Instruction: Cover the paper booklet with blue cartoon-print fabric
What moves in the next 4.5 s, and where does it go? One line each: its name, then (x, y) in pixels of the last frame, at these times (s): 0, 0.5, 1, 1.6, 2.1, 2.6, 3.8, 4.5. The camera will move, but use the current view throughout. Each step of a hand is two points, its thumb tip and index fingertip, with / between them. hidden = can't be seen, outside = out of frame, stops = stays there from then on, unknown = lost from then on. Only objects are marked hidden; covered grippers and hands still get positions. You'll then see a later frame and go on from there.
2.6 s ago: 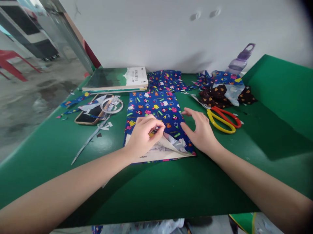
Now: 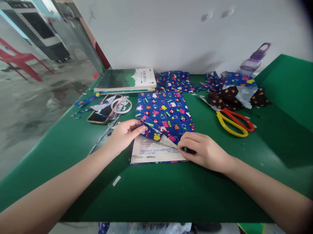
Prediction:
left hand: (146, 127)/(147, 127) (143, 129)/(143, 127) (140, 130)/(141, 128) (138, 132)/(141, 128) (152, 159)/(157, 157) (152, 155)/(156, 157) (153, 159)/(156, 161) (153, 165)/(156, 163)
right hand: (182, 149)/(180, 150) (185, 141)/(183, 141) (179, 154)/(173, 150) (179, 152)/(179, 152) (178, 154)/(178, 156) (178, 160)/(174, 156) (179, 158)/(172, 158) (177, 167)/(171, 164)

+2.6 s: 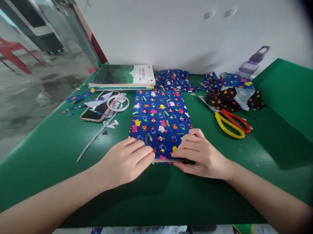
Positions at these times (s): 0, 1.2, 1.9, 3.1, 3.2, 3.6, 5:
left hand: (150, 157)/(154, 158) (151, 161)/(154, 163) (151, 167)/(154, 165) (145, 140)/(151, 130) (143, 138)/(148, 136) (145, 141)/(149, 143) (113, 111)/(119, 106)
right hand: (177, 162)/(173, 157) (178, 159)/(171, 160) (175, 169)/(169, 166) (172, 166)/(161, 145) stops

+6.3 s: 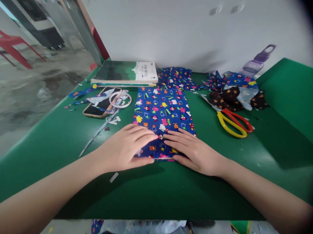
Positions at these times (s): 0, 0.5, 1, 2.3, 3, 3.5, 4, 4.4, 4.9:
left hand: (152, 158)/(158, 139) (154, 158)/(158, 146) (154, 152)/(157, 148) (153, 149)/(161, 148) (153, 148)/(161, 149) (153, 151)/(159, 154) (159, 151)/(161, 145) (160, 149)/(162, 148) (160, 151)/(163, 145)
right hand: (175, 159)/(165, 144) (174, 160)/(165, 144) (175, 162)/(165, 142) (181, 146)/(174, 137) (178, 151)/(171, 149) (175, 154)/(171, 150) stops

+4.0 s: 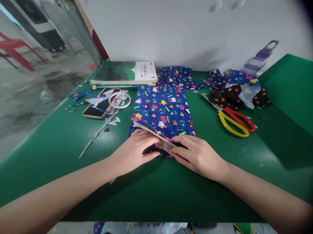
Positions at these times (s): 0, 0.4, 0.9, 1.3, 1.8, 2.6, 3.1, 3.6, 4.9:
left hand: (159, 152)/(161, 146) (159, 149)/(161, 148) (159, 151)/(162, 146) (156, 147)/(161, 144) (156, 144)/(162, 144) (159, 155)/(164, 152) (152, 151)/(160, 153) (145, 134)/(147, 137) (153, 146)/(159, 127)
right hand: (175, 154)/(170, 151) (176, 153)/(170, 151) (175, 153)/(170, 151) (176, 152)/(171, 149) (175, 154)/(170, 148) (177, 152)/(169, 147) (179, 153)/(168, 148) (179, 152)/(167, 146) (177, 146)/(171, 129)

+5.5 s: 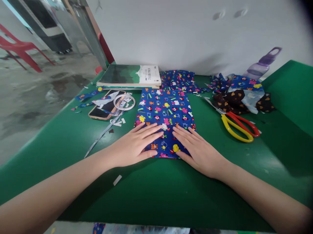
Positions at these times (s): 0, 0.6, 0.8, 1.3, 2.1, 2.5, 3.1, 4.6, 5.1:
left hand: (157, 154)/(165, 134) (157, 155)/(160, 146) (157, 154)/(160, 146) (156, 148)/(159, 143) (169, 183)/(176, 167) (169, 182)/(177, 166) (166, 181)/(176, 176) (159, 159)/(163, 133) (160, 162)/(164, 133)
right hand: (177, 154)/(172, 134) (180, 160)/(173, 146) (181, 159)/(173, 148) (181, 157)/(175, 149) (182, 155)/(176, 151) (182, 156)/(176, 153) (180, 158)/(173, 153) (185, 140)/(183, 121) (192, 131)/(192, 118)

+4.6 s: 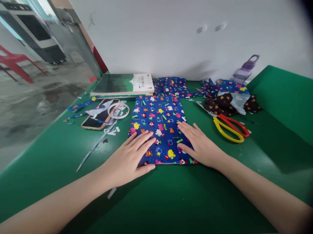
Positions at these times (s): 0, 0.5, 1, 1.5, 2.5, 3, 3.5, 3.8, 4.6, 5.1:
booklet covered in blue cartoon-print fabric: (158, 125) (159, 126) (153, 128) (152, 128) (158, 156) (157, 153) (157, 149) (154, 141) (154, 142) (152, 143)
left hand: (155, 166)/(158, 140) (155, 169)/(158, 140) (154, 167)/(159, 143) (153, 166)/(158, 155) unknown
right hand: (179, 145)/(176, 126) (185, 136)/(185, 123) (183, 142)/(179, 131) (185, 136)/(181, 129) (188, 122)/(188, 114) (180, 113)/(179, 113) (179, 110)/(178, 109) (179, 103)/(176, 102) (172, 107)/(166, 104) (173, 107)/(168, 104)

